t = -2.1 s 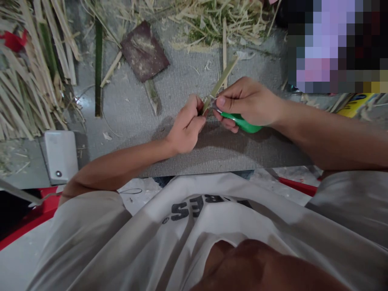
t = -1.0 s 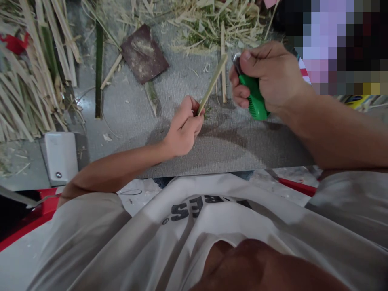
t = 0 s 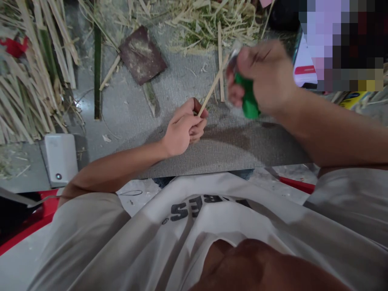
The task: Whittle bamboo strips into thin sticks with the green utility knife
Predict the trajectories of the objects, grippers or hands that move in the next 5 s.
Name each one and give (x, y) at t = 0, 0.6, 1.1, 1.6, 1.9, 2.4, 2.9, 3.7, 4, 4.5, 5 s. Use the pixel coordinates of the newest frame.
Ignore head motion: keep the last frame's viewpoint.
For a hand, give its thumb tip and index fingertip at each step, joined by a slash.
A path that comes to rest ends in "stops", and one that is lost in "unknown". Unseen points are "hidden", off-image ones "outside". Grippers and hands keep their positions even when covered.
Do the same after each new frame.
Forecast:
green utility knife: (246, 85) (240, 101) (228, 125) (224, 134) (224, 134) (223, 133) (224, 135) (224, 135) (224, 135) (223, 133) (226, 135)
green-skinned bamboo strip: (210, 91) (215, 96) (214, 80) (225, 93) (224, 92) (221, 90) (223, 92) (223, 92) (217, 87) (218, 86) (223, 91)
left hand: (210, 118)/(202, 118) (213, 121)/(202, 115) (207, 116)/(196, 111) (226, 135)/(202, 120) (224, 133)/(201, 120) (221, 124)/(202, 120) (223, 133)/(201, 121) (214, 133)/(203, 121) (217, 135)/(203, 120) (215, 133)/(203, 120) (214, 141)/(203, 120)
right hand: (236, 35)/(236, 73) (217, 82)/(231, 94) (209, 109)/(214, 128) (206, 129)/(219, 138) (204, 127)/(218, 138) (206, 120)/(216, 135) (203, 126)/(215, 138) stops

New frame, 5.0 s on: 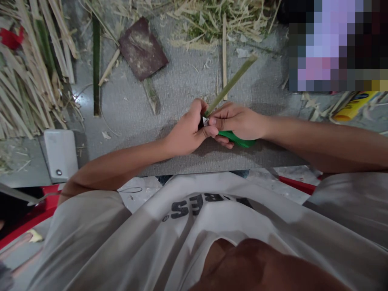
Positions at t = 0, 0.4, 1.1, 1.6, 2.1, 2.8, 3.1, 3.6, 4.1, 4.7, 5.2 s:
left hand: (215, 140)/(205, 119) (215, 131)/(204, 116) (215, 129)/(204, 115) (208, 124)/(201, 113) (214, 130)/(204, 118) (213, 128)/(203, 116) (214, 123)/(201, 114) (212, 125)/(204, 117) (215, 124)/(203, 116) (213, 122)/(204, 115) (216, 121)/(204, 113)
right hand: (206, 124)/(216, 136) (207, 116)/(217, 132) (206, 119)/(216, 134) (206, 114)/(214, 131) (205, 121)/(215, 134) (205, 117)/(213, 131) (206, 113)/(214, 129) (199, 120)/(212, 133) (203, 113)/(213, 131) (198, 119)/(213, 132) (198, 116)/(219, 129)

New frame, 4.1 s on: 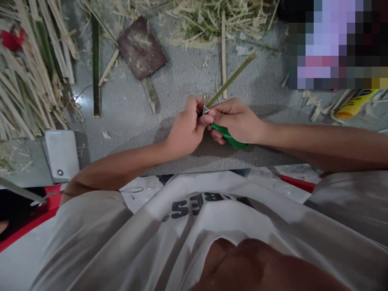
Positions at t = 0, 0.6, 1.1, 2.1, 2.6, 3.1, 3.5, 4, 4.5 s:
green utility knife: (225, 131) (226, 131) (226, 129) (231, 122) (234, 117) (243, 93) (241, 100) (242, 123) (232, 130)
green-skinned bamboo strip: (226, 84) (229, 88) (225, 84) (223, 83) (223, 82) (229, 78) (198, 64) (192, 94) (193, 133)
left hand: (214, 123)/(202, 115) (212, 121)/(204, 114) (216, 120)/(203, 112) (216, 115)/(203, 109) (218, 121)/(203, 110) (216, 114)/(204, 107) (163, 58)/(166, 77) (199, 89)/(192, 95) (215, 120)/(202, 119)
right hand: (202, 112)/(213, 130) (197, 118)/(213, 130) (197, 115)/(218, 127) (204, 106)/(219, 122) (205, 103)/(220, 117) (214, 77)/(228, 84) (215, 99)/(213, 103) (225, 106)/(234, 129) (210, 119)/(219, 137)

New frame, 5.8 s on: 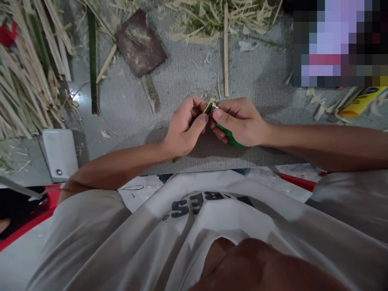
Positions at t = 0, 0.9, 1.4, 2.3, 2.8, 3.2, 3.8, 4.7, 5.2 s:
green utility knife: (227, 129) (231, 121) (233, 133) (286, 60) (233, 127) (238, 125) (247, 86) (227, 135) (233, 135)
green-skinned bamboo strip: (194, 129) (190, 138) (191, 138) (192, 132) (197, 124) (199, 125) (199, 130) stops
pale thin bamboo stick: (226, 50) (226, 50) (226, 50) (226, 50) (226, 50) (226, 50) (240, 16) (241, 32) (241, 32)
left hand: (211, 109)/(203, 116) (212, 115)/(195, 121) (216, 115)/(200, 124) (210, 110)/(193, 125) (214, 107)/(202, 115) (215, 113)/(200, 120) (215, 116)/(197, 126) (217, 132)/(201, 124) (225, 136)/(204, 126)
right hand: (211, 113)/(214, 129) (211, 114)/(217, 123) (209, 123)/(219, 139) (208, 93)/(213, 118) (212, 113)/(220, 133) (214, 115)/(226, 131) (247, 32)/(239, 72) (208, 125)/(218, 139) (208, 127)/(220, 140)

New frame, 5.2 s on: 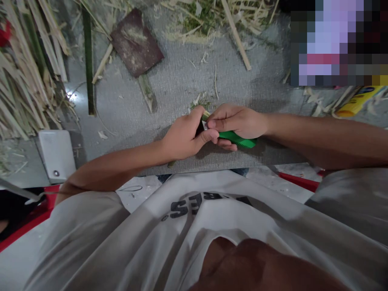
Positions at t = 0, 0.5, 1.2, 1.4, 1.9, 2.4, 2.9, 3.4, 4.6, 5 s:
green utility knife: (229, 135) (225, 133) (231, 133) (231, 134) (223, 134) (232, 111) (253, 85) hidden (227, 104) (252, 53)
green-skinned bamboo strip: (194, 132) (193, 131) (193, 130) (194, 130) (193, 129) (192, 127) (229, 81) (197, 68) (208, 85) (207, 98)
left hand: (221, 136)/(201, 126) (218, 130)/(202, 128) (221, 134)/(200, 127) (221, 136)/(201, 127) (219, 127)/(199, 124) (207, 134)/(207, 106) (207, 119)/(200, 116) (193, 91)/(194, 107) (201, 111)/(195, 122) (203, 117)/(202, 128)
right hand: (205, 127)/(217, 140) (205, 122)/(215, 136) (204, 124)/(216, 139) (203, 127)/(217, 139) (207, 115)/(216, 132) (203, 104)/(213, 112) (206, 91)/(208, 100) unknown

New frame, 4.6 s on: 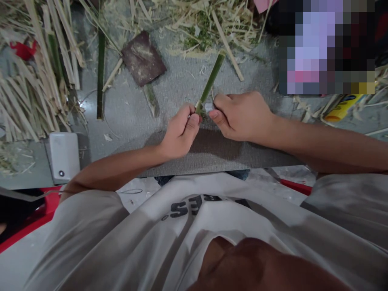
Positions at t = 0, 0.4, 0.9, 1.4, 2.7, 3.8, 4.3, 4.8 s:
green utility knife: (223, 110) (244, 66) (236, 57) hidden (219, 99) (218, 100) (219, 97) (216, 106)
green-skinned bamboo strip: (206, 92) (204, 103) (185, 85) (182, 84) (194, 86) hidden (196, 93) (197, 98)
left hand: (199, 114)/(194, 125) (201, 120)/(200, 131) (183, 100)/(191, 114) (182, 97)/(189, 111) (190, 107)/(191, 116) unknown
right hand: (207, 112)/(214, 110) (228, 65)/(231, 64) (227, 76)/(223, 50) unknown

